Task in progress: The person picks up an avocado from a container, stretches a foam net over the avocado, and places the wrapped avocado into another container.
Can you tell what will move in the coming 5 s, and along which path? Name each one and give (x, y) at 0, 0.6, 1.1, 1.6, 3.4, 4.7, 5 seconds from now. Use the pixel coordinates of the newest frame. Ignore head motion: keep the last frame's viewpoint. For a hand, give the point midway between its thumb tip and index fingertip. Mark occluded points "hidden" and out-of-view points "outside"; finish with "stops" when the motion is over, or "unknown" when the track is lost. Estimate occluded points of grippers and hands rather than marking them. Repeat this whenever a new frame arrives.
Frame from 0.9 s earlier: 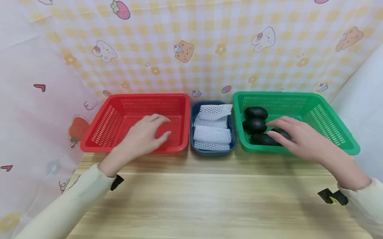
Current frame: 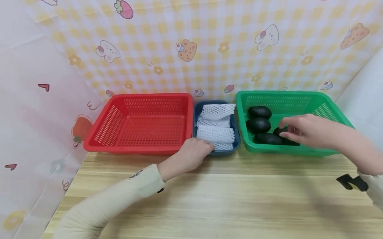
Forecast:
dark avocado: (268, 139) (268, 139) (267, 139) (267, 138) (265, 137) (265, 122) (264, 119)
right hand: (280, 136) (273, 132) (269, 135) (267, 136) (265, 142) (266, 124) (265, 121)

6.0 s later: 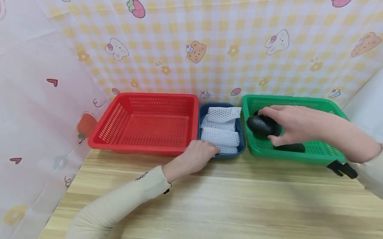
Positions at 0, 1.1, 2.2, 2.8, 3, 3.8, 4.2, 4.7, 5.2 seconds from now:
dark avocado: (263, 125) (244, 141) (236, 161) (232, 169) (232, 171) (229, 177) stops
left hand: (213, 157) (213, 158) (213, 157) (212, 157) (212, 157) (212, 157) (212, 157) (216, 155) (222, 149)
right hand: (262, 128) (244, 142) (236, 163) (232, 171) (231, 172) (230, 178) stops

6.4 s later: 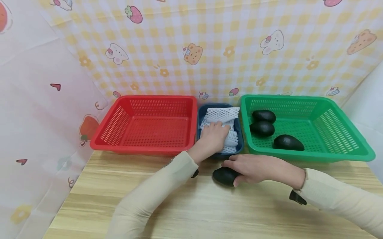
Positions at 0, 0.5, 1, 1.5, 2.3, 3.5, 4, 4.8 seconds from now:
white foam net sleeve: (224, 138) (223, 139) (223, 140) (228, 139) (219, 133) (215, 135) (217, 128) (214, 128)
left hand: (224, 138) (222, 138) (221, 140) (226, 139) (215, 130) (209, 130) (200, 125) (188, 122)
right hand: (226, 178) (226, 179) (226, 179) (227, 176) (241, 150) (236, 135) (240, 130) (238, 141)

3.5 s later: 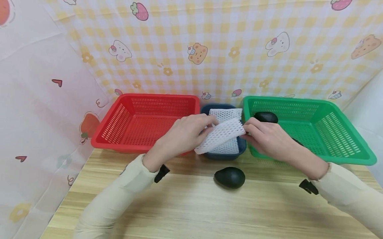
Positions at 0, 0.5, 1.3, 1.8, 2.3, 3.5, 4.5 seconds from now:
left hand: (214, 131) (204, 126) (193, 122) (190, 120) (191, 125) (193, 129) (192, 130)
right hand: (241, 136) (246, 132) (243, 142) (237, 166) (242, 152) (232, 179) (232, 175)

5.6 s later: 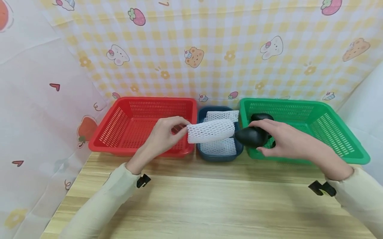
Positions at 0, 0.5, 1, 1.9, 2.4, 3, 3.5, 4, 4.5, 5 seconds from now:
dark avocado: (252, 136) (250, 135) (242, 137) (233, 134) (233, 135) (231, 136) (230, 136) (229, 134) (226, 136) (224, 137)
white foam net sleeve: (211, 131) (212, 133) (213, 136) (217, 133) (216, 134) (219, 136) stops
left hand: (188, 130) (189, 130) (190, 130) (194, 130) (195, 129) (218, 139) (221, 139) (220, 137) (220, 139) (221, 140)
right hand: (252, 139) (252, 138) (245, 136) (235, 135) (234, 137) (233, 137) (233, 136) (238, 137) (238, 140) (236, 141)

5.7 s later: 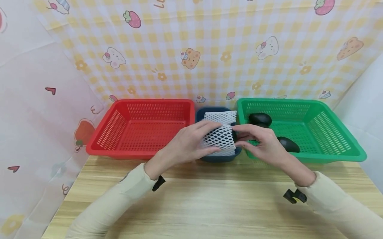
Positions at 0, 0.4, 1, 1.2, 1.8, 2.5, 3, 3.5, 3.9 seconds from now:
right hand: (233, 139) (231, 137) (230, 138) (228, 138) (227, 138) (230, 133) (220, 131) (217, 136) (217, 135)

